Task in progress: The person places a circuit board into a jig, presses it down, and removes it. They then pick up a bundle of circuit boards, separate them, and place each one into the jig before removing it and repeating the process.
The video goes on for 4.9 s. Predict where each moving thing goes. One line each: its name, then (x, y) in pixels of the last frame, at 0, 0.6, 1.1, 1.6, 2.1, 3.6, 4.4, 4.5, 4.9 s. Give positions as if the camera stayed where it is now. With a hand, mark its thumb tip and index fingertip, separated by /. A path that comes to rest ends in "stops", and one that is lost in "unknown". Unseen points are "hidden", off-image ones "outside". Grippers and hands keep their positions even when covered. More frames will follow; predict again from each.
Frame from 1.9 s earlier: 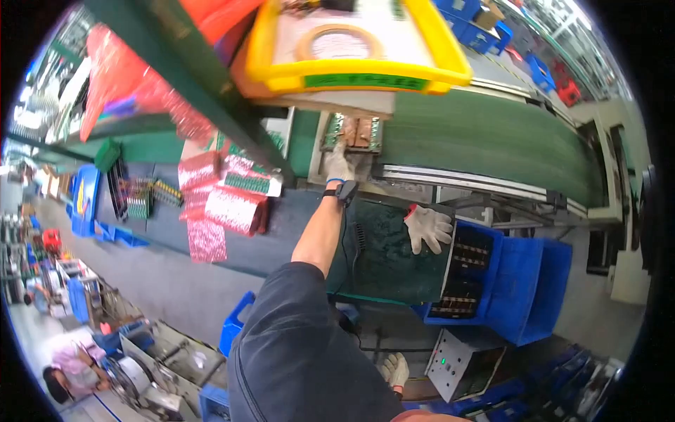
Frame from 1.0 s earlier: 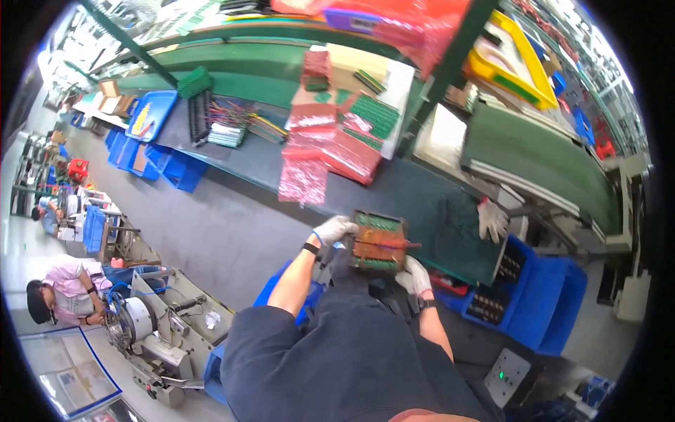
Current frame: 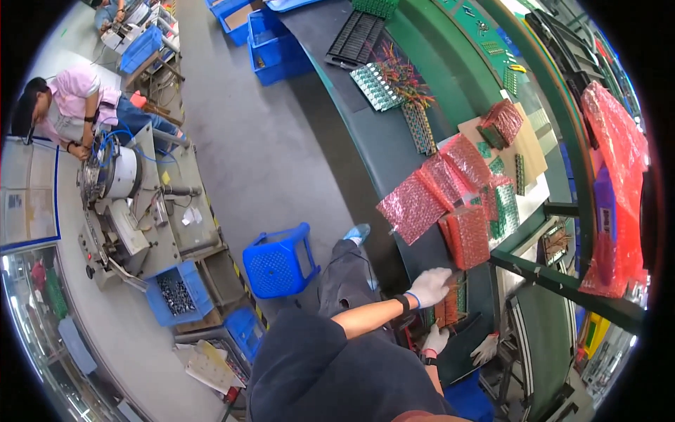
flat brown strip: (451, 303) (453, 297) (451, 297) (452, 299) (452, 299) (452, 299) (452, 299) (452, 299) (440, 294)
left hand: (449, 289)/(450, 278) (426, 286)/(432, 280) (417, 287)/(423, 280) (416, 289)/(417, 289) (416, 292)/(416, 290) (452, 275)/(449, 270) (474, 278)/(469, 272) (457, 269)/(447, 267) (432, 262)/(428, 257)
right hand: (433, 326)/(435, 325) (430, 309)/(437, 309) (419, 309)/(430, 310) (423, 316)/(429, 312) (417, 318)/(419, 316) (451, 293)/(455, 293) (442, 307)/(445, 306) (444, 308)/(448, 307) (439, 316)/(446, 312)

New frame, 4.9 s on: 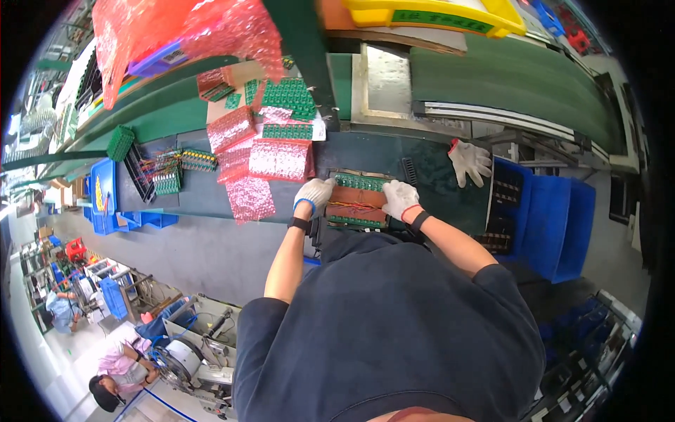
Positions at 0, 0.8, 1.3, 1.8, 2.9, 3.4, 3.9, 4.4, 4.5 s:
flat brown strip: (359, 196) (360, 197) (367, 195) (438, 186) stops
flat brown strip: (355, 213) (355, 213) (355, 213) (355, 213) (357, 211) (437, 196) (452, 191) stops
left hand: (327, 186)/(324, 186) (330, 170)/(329, 184) (349, 166)/(352, 177) (325, 221)/(325, 220) (322, 205)/(325, 208) (328, 212)/(326, 211) (333, 210)/(330, 213) (336, 206)/(330, 207) (338, 206)/(332, 208)
right hand: (387, 206)/(390, 195) (383, 209)/(388, 195) (380, 206)/(386, 191) (425, 210)/(433, 207) (383, 223)/(388, 214) (443, 226)/(450, 219) (425, 214)/(433, 209) (383, 221)/(385, 212) (382, 222)/(383, 213)

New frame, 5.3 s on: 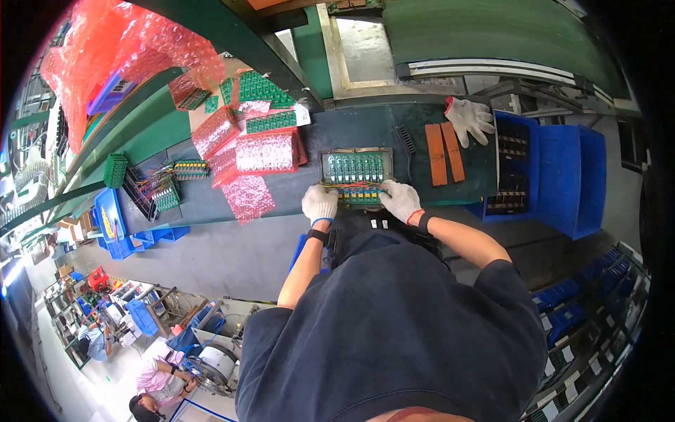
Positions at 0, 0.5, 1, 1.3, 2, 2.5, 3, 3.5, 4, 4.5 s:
green circuit board with colored wires: (355, 168) (355, 168) (355, 168) (355, 168) (337, 202) (264, 234) (178, 235) (180, 224) (172, 205) (170, 199)
left hand: (334, 189)/(326, 190) (329, 187)/(321, 188) (328, 190)/(322, 181) (329, 185)/(328, 176) (316, 168)/(321, 166) (257, 195)/(271, 188) (180, 209)/(191, 195) (172, 206)/(186, 199) (168, 204)/(175, 199) (168, 199)/(169, 195)
right hand: (382, 193)/(383, 188) (384, 189)/(385, 182) (382, 188)/(380, 181) (380, 185)/(379, 181) (367, 200)/(374, 200) (265, 227)/(269, 229) (176, 220)/(184, 216) (195, 208)/(197, 206) (190, 198)/(196, 193) (191, 198)/(201, 187)

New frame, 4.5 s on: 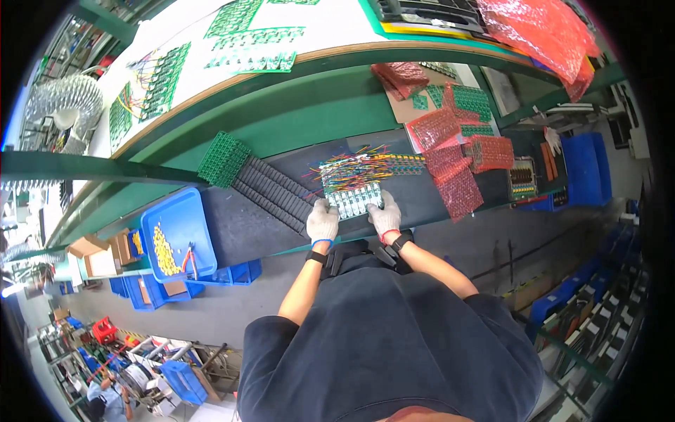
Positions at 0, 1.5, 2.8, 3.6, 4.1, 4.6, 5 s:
left hand: (334, 206)/(328, 202) (439, 213)/(436, 216) (506, 191)/(504, 188) (497, 191)/(495, 192) (499, 192)/(495, 193) (502, 192)/(498, 192) (497, 198)/(492, 200)
right hand: (370, 204)/(379, 192) (514, 199)/(516, 190) (516, 186)/(514, 182) (521, 190)/(522, 190) (521, 192)/(522, 190) (526, 190)/(528, 189) (520, 195)/(521, 193)

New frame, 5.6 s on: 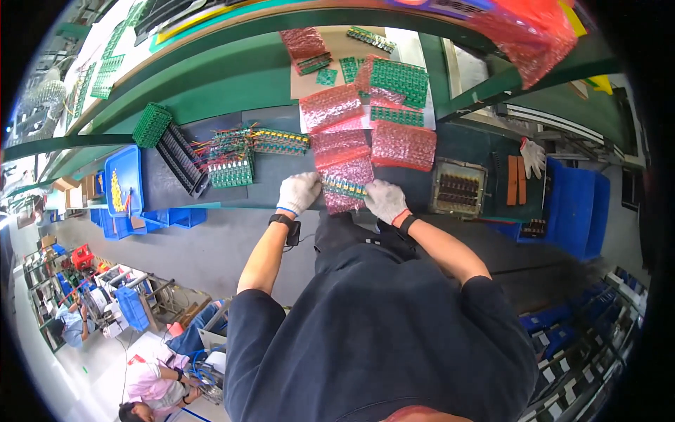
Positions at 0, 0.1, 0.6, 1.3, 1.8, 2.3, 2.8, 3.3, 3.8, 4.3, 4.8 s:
narrow green circuit board with yellow parts: (344, 187) (344, 187) (347, 193) (326, 199) (332, 216) (336, 183) (303, 181) (296, 172) (300, 194) (310, 155) (278, 133)
pink bubble wrap bag: (347, 186) (347, 186) (347, 186) (347, 186) (353, 184) (329, 185) (338, 183) stops
left hand: (321, 185)/(317, 184) (310, 181)/(308, 179) (289, 195)/(290, 192) (305, 193)/(318, 188) (319, 194)/(324, 199) (289, 185)/(299, 188) (292, 188)/(299, 187) (293, 174)/(302, 173) (308, 188)/(315, 189) (283, 166)/(299, 170) (289, 164)/(302, 162)
right hand: (369, 198)/(372, 193) (360, 197)/(362, 188) (356, 200)/(360, 188) (338, 206)/(342, 202) (349, 221)/(353, 218) (344, 189)/(341, 181) (308, 185)/(311, 178) (304, 166)/(295, 168) (297, 179)/(287, 149) (315, 173)/(311, 152) (287, 141)/(294, 126)

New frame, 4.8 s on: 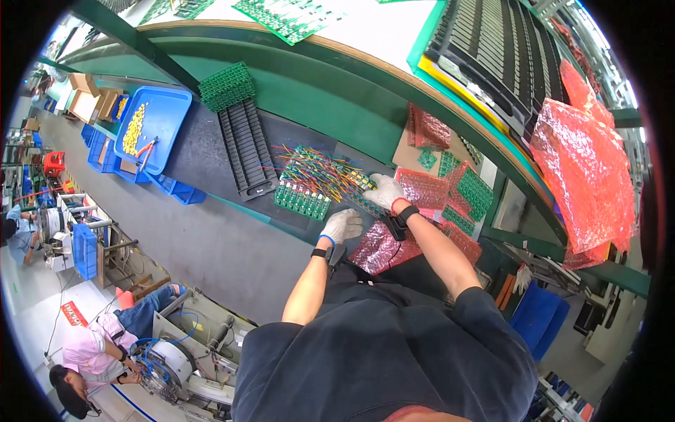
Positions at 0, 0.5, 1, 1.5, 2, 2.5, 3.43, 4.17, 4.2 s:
narrow green circuit board with yellow parts: (359, 179) (355, 182) (352, 186) (355, 190) (351, 190) stops
left hand: (350, 210)/(361, 214) (351, 207)/(360, 211) (355, 203)/(358, 209) (357, 212)/(363, 215) (353, 212)/(362, 209) (353, 209)/(361, 211) (349, 210)/(349, 210) (341, 231)/(348, 228) (339, 232)/(346, 229)
right hand: (367, 194)/(373, 181) (364, 198)/(367, 178) (361, 203)/(367, 183) stops

